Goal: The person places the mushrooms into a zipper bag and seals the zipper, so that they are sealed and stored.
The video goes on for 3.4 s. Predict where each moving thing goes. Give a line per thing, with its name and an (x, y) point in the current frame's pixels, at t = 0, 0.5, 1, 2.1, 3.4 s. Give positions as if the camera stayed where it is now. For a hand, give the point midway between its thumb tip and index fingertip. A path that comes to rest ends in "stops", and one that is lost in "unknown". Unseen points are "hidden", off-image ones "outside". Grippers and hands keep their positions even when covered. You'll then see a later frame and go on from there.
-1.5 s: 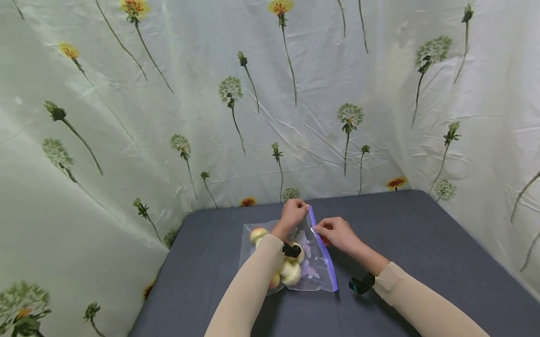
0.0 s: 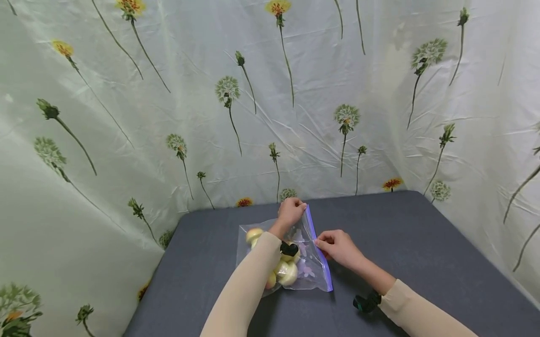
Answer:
clear zipper bag of mushrooms: (285, 254) (285, 255) (288, 254) (295, 253) (312, 254)
left hand: (303, 207) (303, 207) (308, 207) (311, 206) (319, 198)
right hand: (313, 246) (316, 253) (323, 260) (341, 286) (362, 288)

